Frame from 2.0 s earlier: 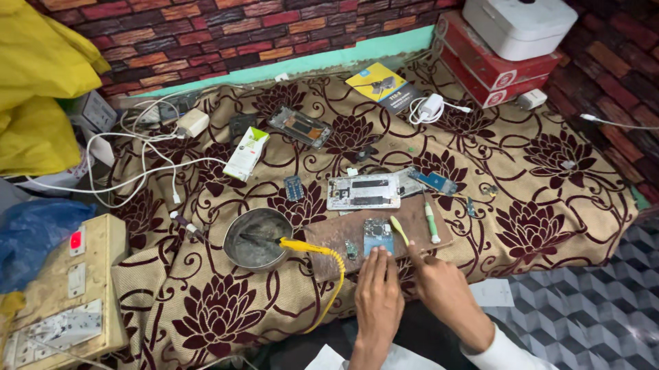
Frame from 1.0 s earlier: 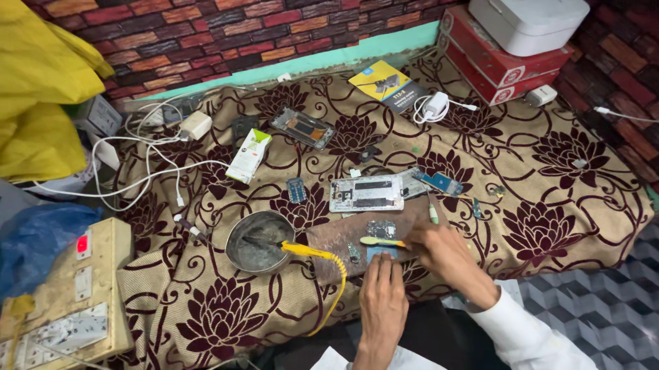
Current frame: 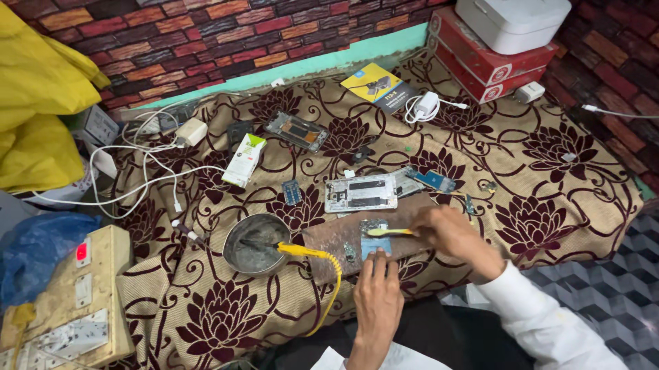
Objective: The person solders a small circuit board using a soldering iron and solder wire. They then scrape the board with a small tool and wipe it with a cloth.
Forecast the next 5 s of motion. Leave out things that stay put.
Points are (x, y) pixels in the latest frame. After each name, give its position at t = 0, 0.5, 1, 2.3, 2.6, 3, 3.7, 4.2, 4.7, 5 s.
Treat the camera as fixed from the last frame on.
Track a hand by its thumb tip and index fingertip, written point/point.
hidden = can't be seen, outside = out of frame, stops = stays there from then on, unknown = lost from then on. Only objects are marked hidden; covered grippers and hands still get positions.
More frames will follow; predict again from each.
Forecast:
yellow toothbrush: (394, 232) (386, 231) (384, 226) (404, 221) (379, 221) (393, 222) (387, 247) (382, 236) stops
right hand: (424, 236)/(412, 228) (416, 232)/(406, 226) (414, 225)/(401, 220) (429, 225)/(422, 219) (403, 225)/(399, 218) (419, 229)/(412, 222) (404, 269)/(397, 259) (396, 258)/(392, 246) (397, 262)/(392, 247) (398, 266)/(390, 248)

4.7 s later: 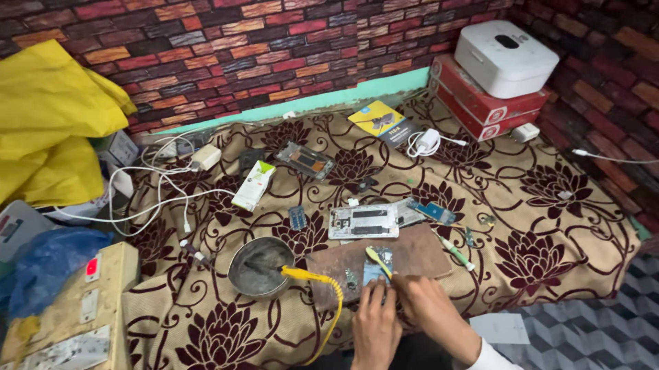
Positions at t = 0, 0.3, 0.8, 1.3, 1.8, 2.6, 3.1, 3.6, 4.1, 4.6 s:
yellow toothbrush: (383, 265) (383, 266) (387, 271) (393, 277) (390, 275) (394, 264) (391, 260) (390, 259) (390, 263) (392, 257)
right hand: (399, 292)/(394, 277) (400, 297)/(392, 277) (405, 298)/(397, 284) (411, 305)/(405, 294) (409, 305)/(402, 291) (414, 297)/(406, 279) (407, 294)/(401, 274) stops

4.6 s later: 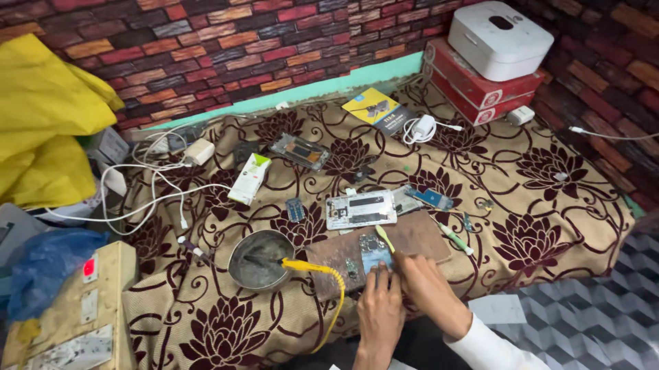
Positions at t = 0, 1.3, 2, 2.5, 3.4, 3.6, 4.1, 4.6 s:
yellow toothbrush: (389, 244) (394, 248) (395, 262) (389, 252) (386, 257) (385, 253) stops
right hand: (405, 275)/(399, 260) (408, 274)/(404, 260) (411, 283)/(407, 274) (403, 279)/(399, 268) (404, 281)/(400, 269) (402, 277)/(397, 263) stops

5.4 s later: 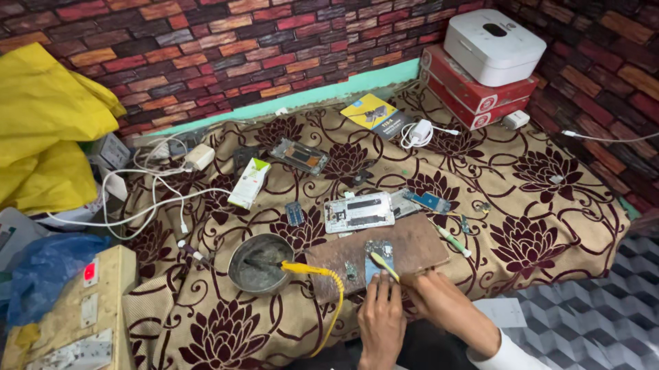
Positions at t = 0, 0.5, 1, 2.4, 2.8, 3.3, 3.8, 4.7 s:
yellow toothbrush: (389, 269) (387, 264) (388, 244) (413, 250) (420, 258) (425, 262) (410, 248) (411, 259)
left hand: (395, 308)/(391, 280) (397, 307)/(393, 283) (390, 302)/(392, 284) (391, 271)/(383, 254) (389, 279)/(385, 254) (388, 278)/(384, 255) (384, 279)/(382, 256) (370, 279)/(374, 249)
right hand: (408, 290)/(402, 276) (403, 287)/(399, 278) (401, 259)/(397, 253) (430, 270)/(426, 261) (437, 277)/(432, 268) (441, 281)/(438, 273) (424, 265)/(422, 258) (425, 279)/(421, 270)

